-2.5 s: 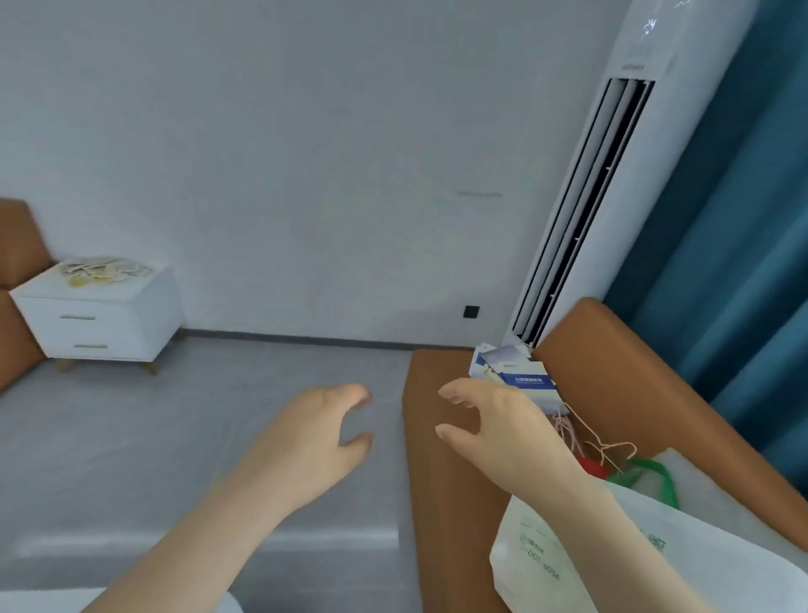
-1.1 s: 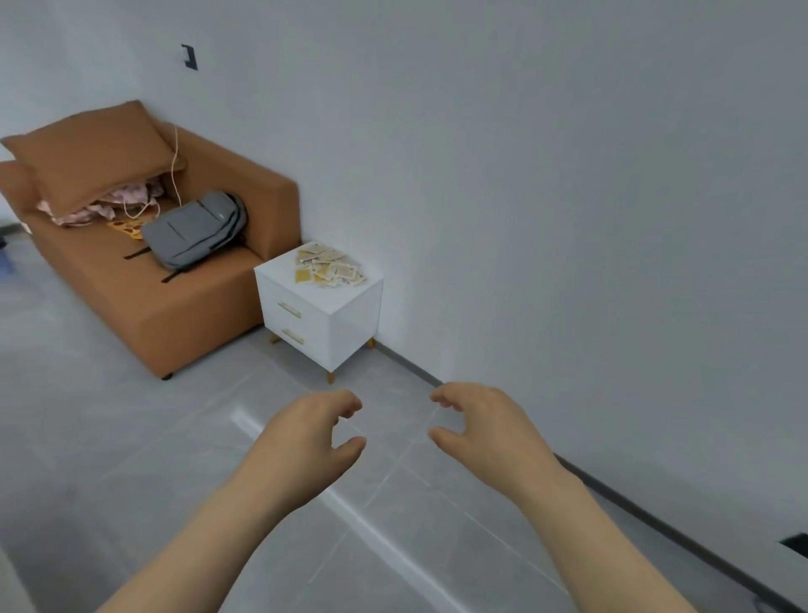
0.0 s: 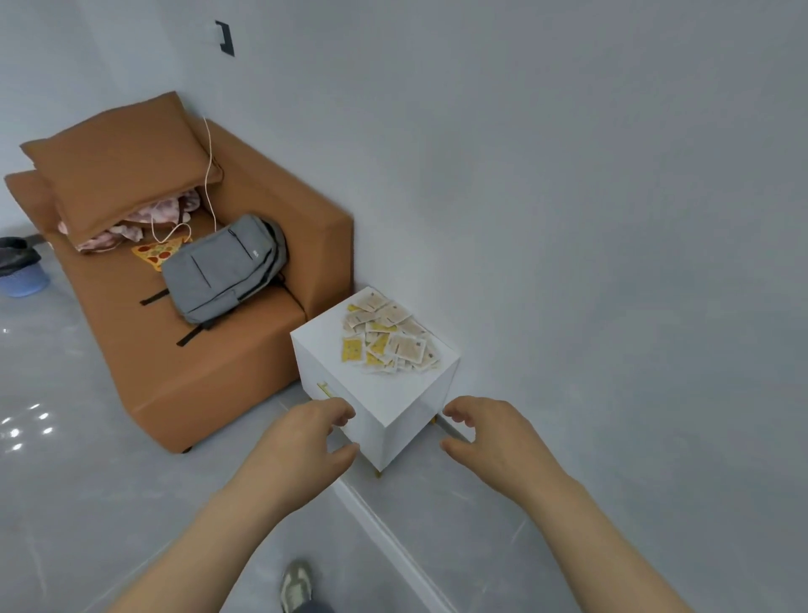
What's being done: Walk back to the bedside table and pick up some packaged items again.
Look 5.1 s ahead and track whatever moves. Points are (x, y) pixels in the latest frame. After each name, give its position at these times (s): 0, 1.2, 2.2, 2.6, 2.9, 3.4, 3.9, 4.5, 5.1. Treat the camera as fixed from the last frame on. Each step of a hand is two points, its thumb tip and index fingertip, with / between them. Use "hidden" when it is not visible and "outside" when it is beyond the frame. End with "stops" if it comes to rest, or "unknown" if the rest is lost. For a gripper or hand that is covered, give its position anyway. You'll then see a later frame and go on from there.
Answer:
bunch of yellow and white sachets: (353, 341) (353, 341) (353, 341) (353, 341) (353, 341) (356, 339) (357, 338) (360, 319) (348, 303)
bunch of yellow and white sachets: (400, 346) (400, 346) (400, 346) (400, 346) (400, 346) (388, 349) (393, 343) (385, 332) (382, 312)
left hand: (357, 441)/(358, 412) (364, 242)/(369, 236) (350, 323)/(350, 311) (357, 337)/(358, 305) (358, 341)/(362, 310) (361, 354)/(359, 317) (354, 347)/(356, 322) (351, 317)/(356, 315) (334, 296)/(342, 298)
right hand: (446, 434)/(443, 402) (415, 264)/(421, 262) (394, 331)/(406, 326) (386, 345)/(406, 329) (373, 351)/(401, 334) (373, 353)/(399, 337) (386, 341)/(396, 330) (383, 326)/(387, 326) (381, 307)/(379, 315)

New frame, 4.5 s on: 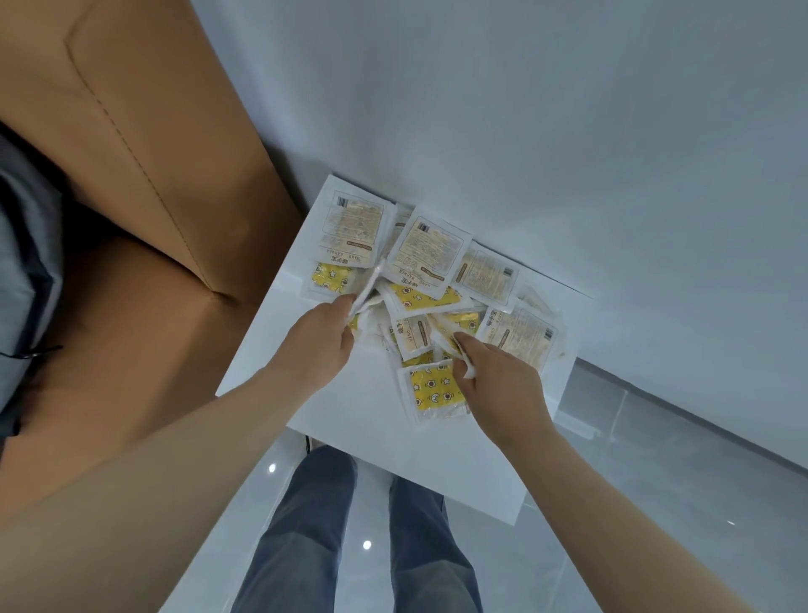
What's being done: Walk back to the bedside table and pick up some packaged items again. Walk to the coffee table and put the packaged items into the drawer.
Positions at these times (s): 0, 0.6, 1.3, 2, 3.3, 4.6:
bunch of yellow and white sachets: (362, 300) (346, 339) (557, 230) hidden hidden hidden
bunch of yellow and white sachets: (452, 341) (464, 357) hidden hidden hidden hidden
left hand: (348, 324)/(355, 302) (303, 373)/(325, 355) unknown
right hand: (454, 352)/(452, 327) (476, 375)/(470, 386) unknown

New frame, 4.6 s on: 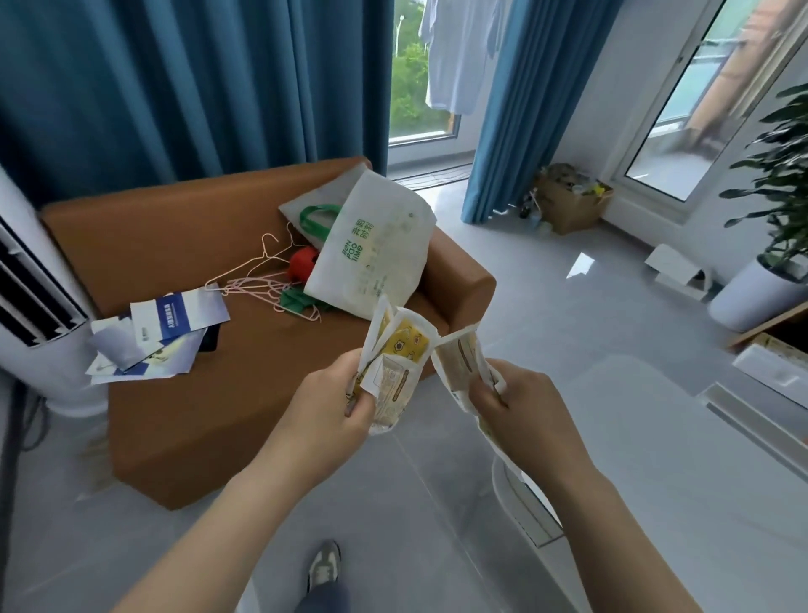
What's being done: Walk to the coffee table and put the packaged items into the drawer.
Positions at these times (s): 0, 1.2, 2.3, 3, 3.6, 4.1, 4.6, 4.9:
bunch of yellow and white sachets: (395, 360) (532, 246) (641, 226) (702, 235) (775, 255) outside outside outside
bunch of yellow and white sachets: (466, 370) (578, 257) (671, 230) (726, 239) (791, 265) outside outside outside
left hand: (375, 384)/(385, 341) (528, 213)/(540, 208) (640, 184)/(645, 186) (707, 189)/(711, 194) (786, 208)/(788, 207) outside outside outside
right hand: (470, 371)/(481, 395) (587, 238)/(580, 244) (681, 203)/(673, 216) (735, 219)/(732, 215) (805, 241)/(796, 241) outside outside outside

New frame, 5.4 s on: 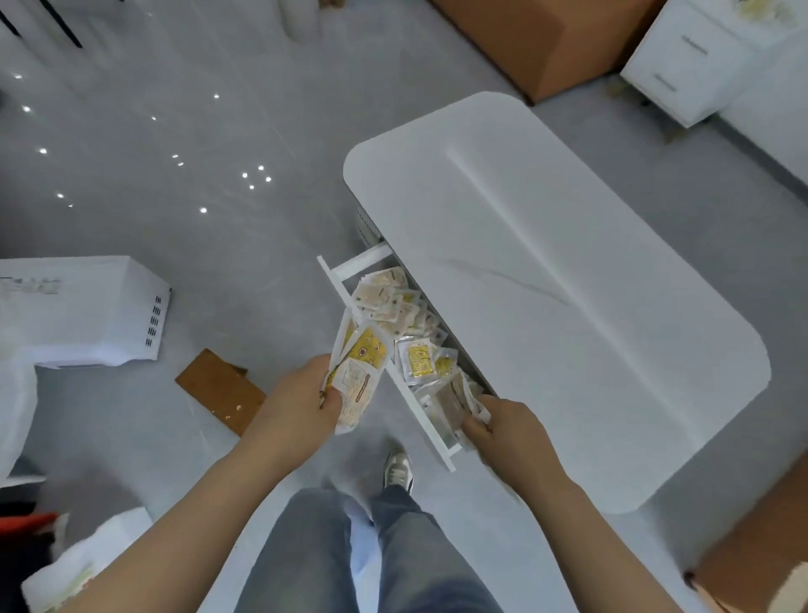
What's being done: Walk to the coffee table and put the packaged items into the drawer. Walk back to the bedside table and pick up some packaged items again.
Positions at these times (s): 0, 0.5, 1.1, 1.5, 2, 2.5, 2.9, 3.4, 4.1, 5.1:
bunch of yellow and white sachets: (357, 369) (383, 346) (415, 346) (424, 346) (428, 359) (426, 365) (426, 365) (426, 365) hidden hidden
left hand: (340, 380)/(345, 355) (372, 327)/(378, 325) (406, 334)/(404, 334) (416, 338)/(416, 337) (417, 353)/(424, 344) (409, 353)/(414, 347) (415, 341)/(417, 337) (467, 269)/(497, 246) unknown
right hand: (469, 414)/(484, 433) (469, 394)/(477, 415) (465, 391)/(466, 399) (463, 393)/(463, 393) (466, 386)/(466, 384) (440, 395)/(445, 382) (449, 388)/(456, 379) (519, 313)/(554, 290) unknown

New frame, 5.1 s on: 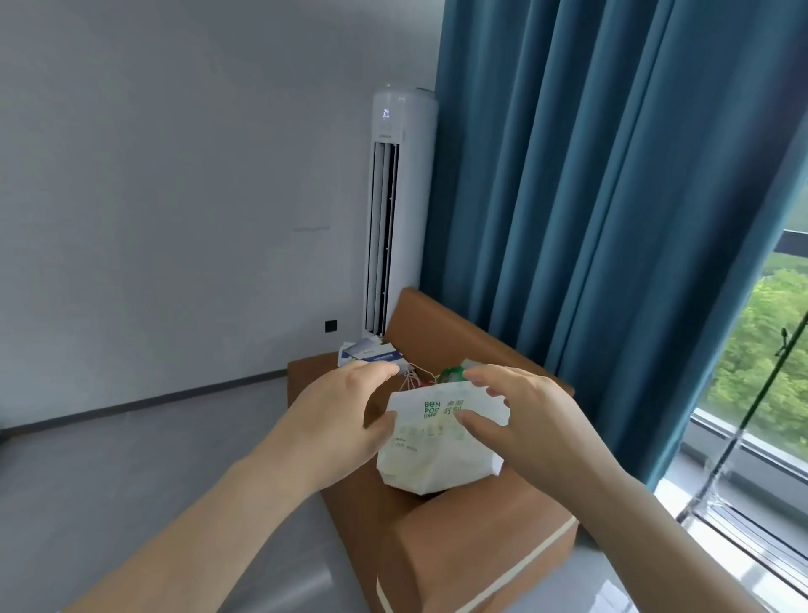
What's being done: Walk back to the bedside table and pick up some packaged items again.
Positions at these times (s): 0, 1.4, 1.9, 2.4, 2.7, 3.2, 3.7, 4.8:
left hand: (400, 401)/(410, 352) (216, 251)/(213, 235) (162, 232)/(156, 219) (73, 224)/(63, 212) (24, 232)/(11, 220) outside outside outside
right hand: (459, 408)/(458, 374) (250, 248)/(249, 235) (187, 227)/(183, 218) (103, 221)/(97, 212) (54, 225)/(47, 218) outside outside outside

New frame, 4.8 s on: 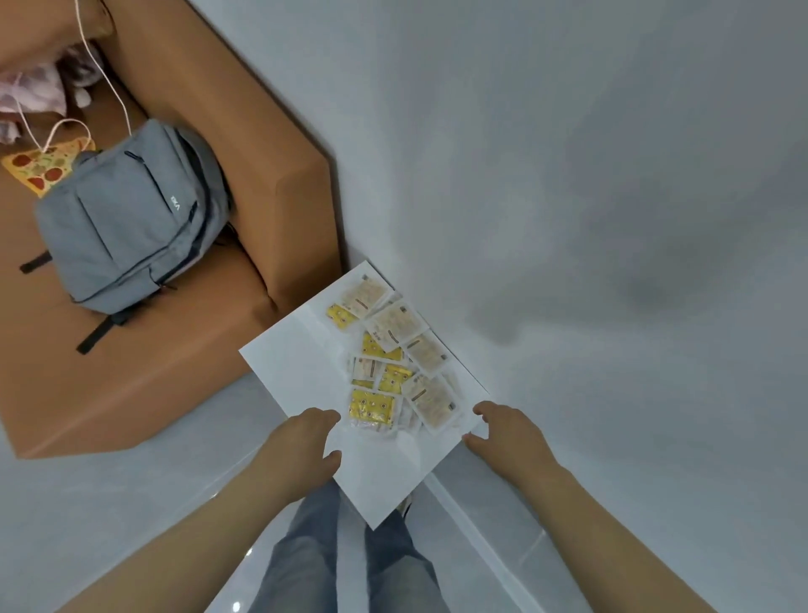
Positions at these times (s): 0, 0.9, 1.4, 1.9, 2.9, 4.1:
bunch of yellow and white sachets: (374, 402) (374, 402) (389, 398) (389, 398) (398, 400) (364, 337)
bunch of yellow and white sachets: (432, 401) (432, 401) (432, 398) (438, 396) (439, 402) (466, 330)
left hand: (342, 443)/(341, 406) (366, 437)/(369, 391) (381, 442)/(395, 379) (380, 431)/(392, 383) (381, 410)/(394, 382) (365, 312)/(351, 337)
right hand: (466, 432)/(473, 404) (412, 417)/(434, 372) (426, 420)/(450, 379) (439, 411)/(452, 381) (446, 414)/(446, 400) (468, 356)/(451, 343)

